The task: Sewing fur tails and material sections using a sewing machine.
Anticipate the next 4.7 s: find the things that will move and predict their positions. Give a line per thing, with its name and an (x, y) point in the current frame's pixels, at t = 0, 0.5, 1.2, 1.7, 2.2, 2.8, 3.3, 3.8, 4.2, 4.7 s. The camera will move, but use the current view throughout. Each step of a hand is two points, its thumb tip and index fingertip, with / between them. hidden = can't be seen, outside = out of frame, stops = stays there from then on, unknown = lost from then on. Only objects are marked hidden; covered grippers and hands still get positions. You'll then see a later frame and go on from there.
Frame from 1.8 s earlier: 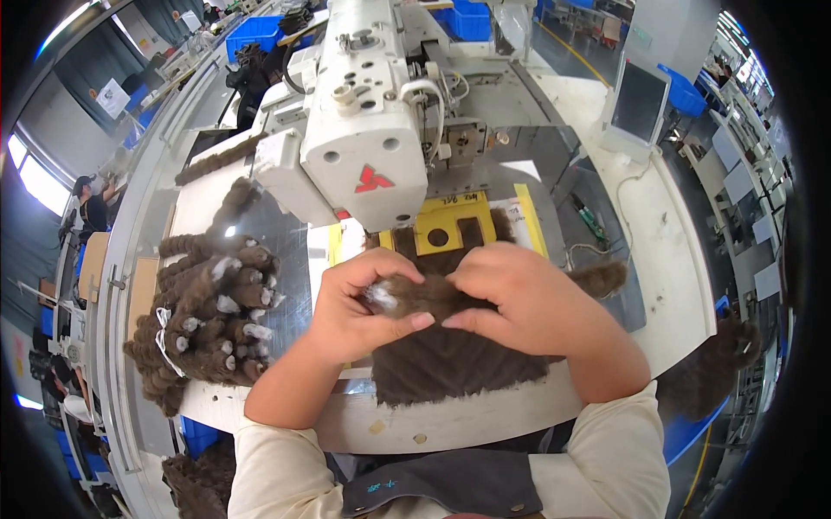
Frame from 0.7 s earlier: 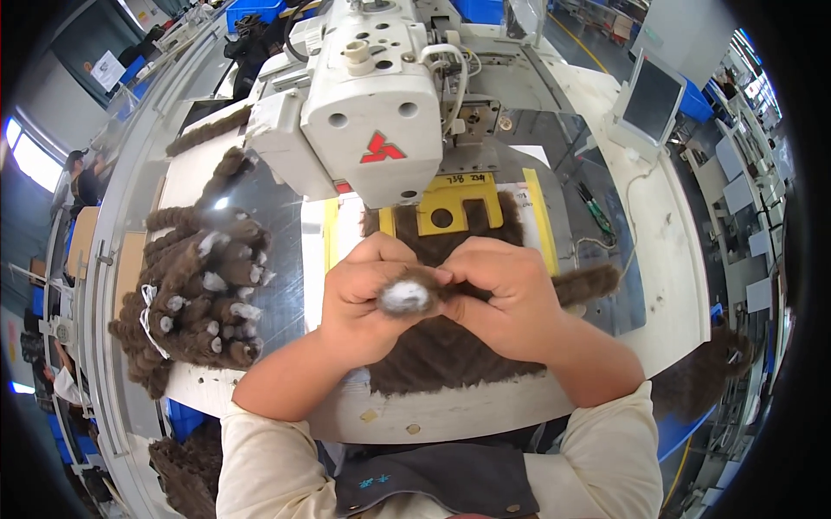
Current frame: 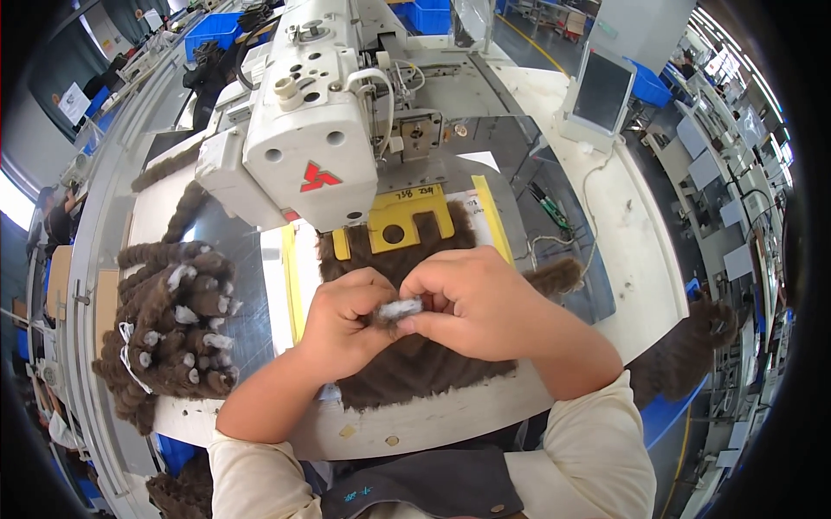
long brown fur tail: (413, 311) (438, 311) (432, 306) (417, 303) (408, 297) (410, 301) (412, 302) (408, 301) (406, 304) (423, 307)
brown fur panel: (418, 366) (418, 366) (403, 343) (404, 339) (406, 324) (390, 316) (387, 323) (386, 315) (391, 315) (403, 317)
left hand: (408, 325)/(401, 307) (411, 296)/(416, 296) (374, 266)/(368, 250) (350, 285)/(368, 256) (350, 271)/(358, 259) (355, 273)/(362, 261) (358, 269)/(363, 254) (355, 276)/(359, 257) (349, 281)/(356, 256) (372, 311)/(386, 264)
right hand: (411, 325)/(414, 305) (409, 282)/(418, 275) (380, 242)/(398, 244) (373, 236)/(379, 215) (375, 229)/(382, 225) (371, 222)/(371, 209) (400, 258)/(381, 241) (397, 268)/(386, 252) (396, 260)/(386, 251) (399, 253)/(385, 247)

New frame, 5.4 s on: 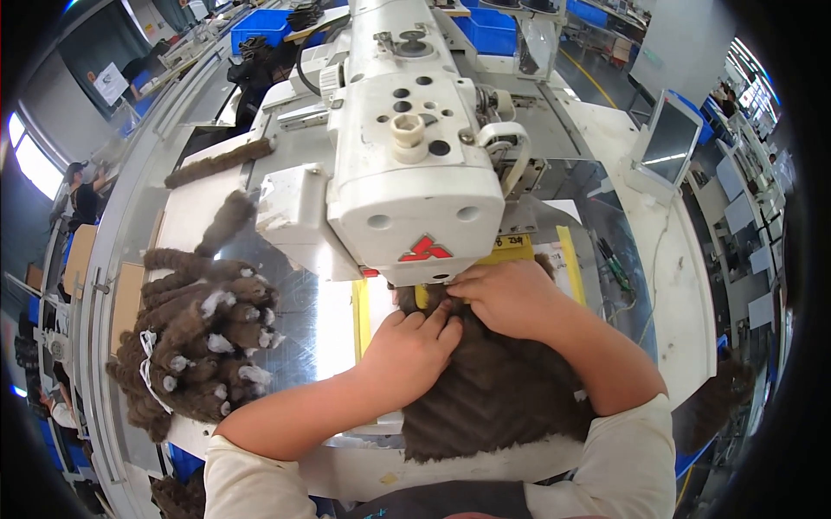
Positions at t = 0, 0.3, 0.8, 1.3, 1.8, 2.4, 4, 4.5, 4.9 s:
long brown fur tail: (500, 357) (505, 352) (497, 347) (487, 355) (497, 378) (492, 388) (489, 399) (399, 414) (304, 417)
brown fur panel: (487, 389) (490, 384) (489, 371) (472, 374) (461, 385) (450, 390) (467, 381) (421, 368) (405, 373)
left hand: (443, 349)/(450, 324) (436, 350)/(448, 318) (442, 332)/(451, 300) (423, 329)/(433, 292) (412, 337)/(415, 295) (404, 340)/(410, 298) (439, 392)/(450, 339) (413, 459)/(431, 443) (308, 448)/(292, 437)
right hand: (474, 300)/(455, 293) (474, 292)/(458, 285) (480, 264)/(463, 260) (464, 254)/(450, 240) (462, 304)/(438, 294) (459, 310)/(434, 300) (463, 329)/(444, 318) (456, 351)/(426, 335) (457, 355)/(429, 334)

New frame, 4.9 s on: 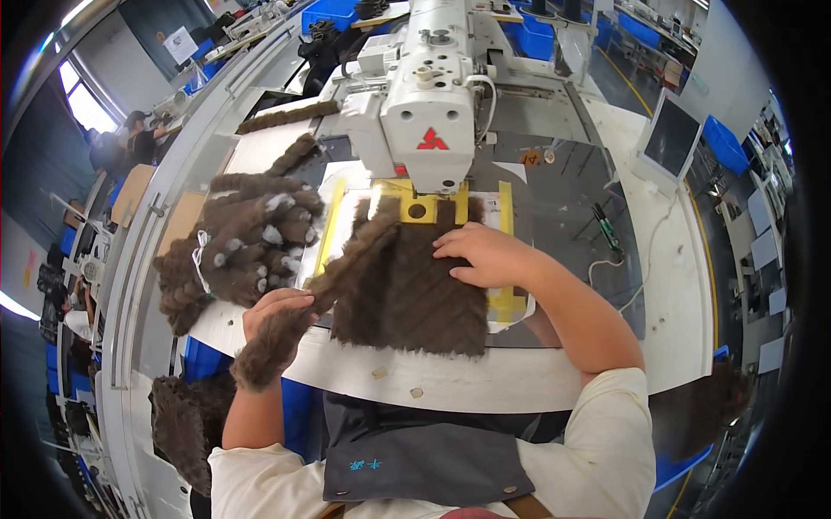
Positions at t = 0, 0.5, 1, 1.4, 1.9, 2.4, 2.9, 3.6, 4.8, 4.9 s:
long brown fur tail: (325, 288) (372, 307) (388, 293) (383, 285) (372, 253) (379, 253) (381, 245) (378, 248) (418, 304) (411, 309)
brown fur panel: (413, 285) (429, 265) (429, 265) (429, 265) (429, 265) (429, 265) (429, 265) (429, 265) (420, 312) (418, 314)
left hand: (319, 319)/(310, 302) (369, 356)/(376, 345) (433, 329)/(424, 315) (448, 339)/(413, 334) (448, 313)/(427, 297) (464, 304)/(456, 298) (445, 281)/(441, 272) (456, 277)/(447, 274) (441, 248)/(440, 243) (449, 246)/(445, 244)
right hand: (457, 274)/(438, 256) (365, 328)/(373, 357) (392, 362)/(399, 382) (426, 390)/(446, 402) (472, 333)/(494, 328) (494, 303)/(511, 304) (477, 279)/(492, 271) (460, 269)/(472, 261) (451, 217)/(462, 196) (460, 217)/(468, 196)

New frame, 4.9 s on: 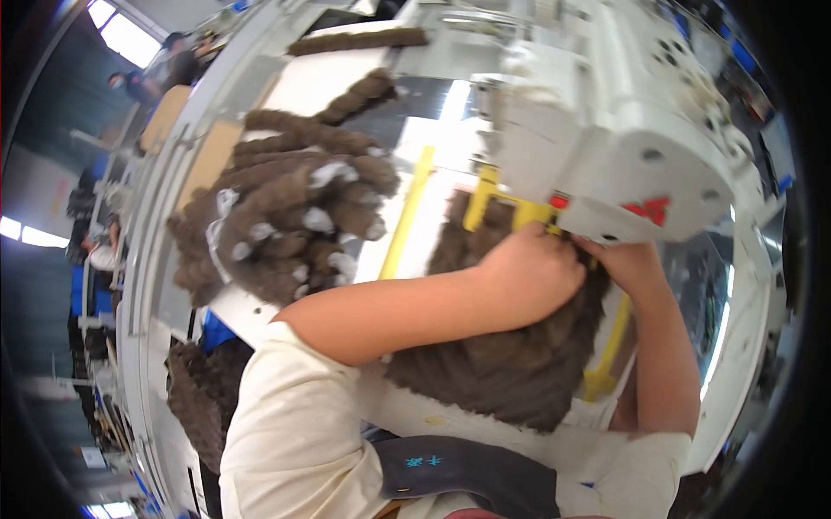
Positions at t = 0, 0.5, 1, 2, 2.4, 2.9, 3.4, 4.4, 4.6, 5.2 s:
long brown fur tail: (487, 344) (500, 349) (518, 346) (504, 343) (509, 344) (510, 344) (501, 348) (524, 361) (527, 360) (508, 337)
brown fur panel: (493, 350) (507, 355) (510, 358) (503, 360) (509, 363) (510, 363) (506, 363) (512, 364) (514, 366) (512, 345)
left hand: (556, 282)/(552, 278) (557, 278)/(557, 270) (538, 273)/(547, 267) (537, 265)/(548, 256) (541, 265)/(545, 261) (545, 266)/(548, 262) (542, 271)/(550, 262) (543, 302)/(572, 266) (544, 297)/(571, 262) (530, 274)/(551, 246)
right hand: (573, 240)/(586, 212) (595, 244)/(598, 218) (580, 231)/(585, 205) (594, 280)/(578, 267) (583, 281)/(587, 286) (582, 278)/(585, 282) (604, 267)/(583, 258) (617, 257)/(600, 240) (622, 252)/(613, 238) (603, 222)/(597, 206)

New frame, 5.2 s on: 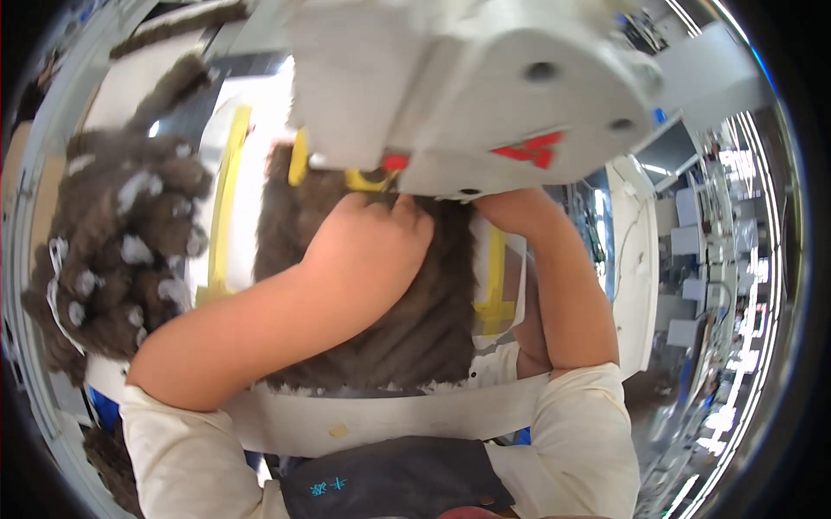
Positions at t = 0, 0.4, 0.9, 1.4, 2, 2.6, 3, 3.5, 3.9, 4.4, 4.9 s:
long brown fur tail: (383, 324) (380, 317) (365, 298) (353, 314) (362, 324) (354, 305) (427, 288) (449, 312) (500, 392) (639, 447) (599, 400)
brown fur panel: (390, 331) (388, 327) (386, 313) (386, 329) (396, 339) (372, 338) (428, 318) (434, 340) (504, 392) (650, 446) (597, 428)
left hand: (387, 252)/(404, 216) (381, 249)/(402, 225) (368, 242)/(386, 224) (356, 254)/(378, 235) (348, 270)/(383, 247) (342, 263)/(385, 234) (394, 319)/(395, 292) (404, 343)/(426, 333) (436, 427)/(462, 409) (430, 375)/(467, 354) (432, 374)/(466, 350)
right hand: (460, 178)/(451, 162) (480, 238)/(442, 225) (441, 240)/(414, 232) (433, 251)/(426, 253) (434, 262)/(437, 260) (414, 263)/(416, 256) (463, 294)/(469, 249) (484, 306)/(482, 278) (556, 361)/(568, 337) (674, 439)/(681, 422) (626, 419)/(625, 413)

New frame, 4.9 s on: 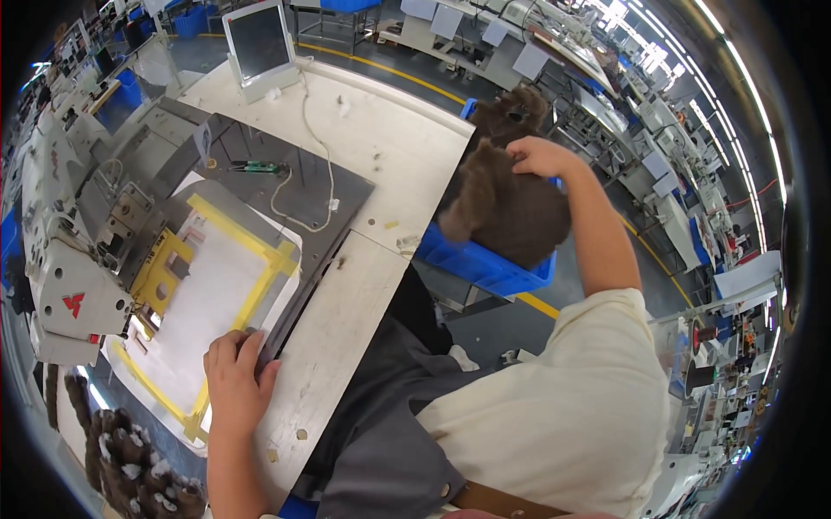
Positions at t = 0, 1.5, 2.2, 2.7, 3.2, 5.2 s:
brown fur panel: hidden outside outside outside outside (231, 380)
left hand: (273, 368)/(258, 336) (216, 399)/(192, 384) outside outside outside (158, 396)/(118, 436)
right hand: (521, 170)/(514, 168) (385, 134)/(383, 127) (311, 215)/(309, 213) (311, 217)/(309, 214) (310, 216)/(308, 214) (249, 383)/(201, 350)

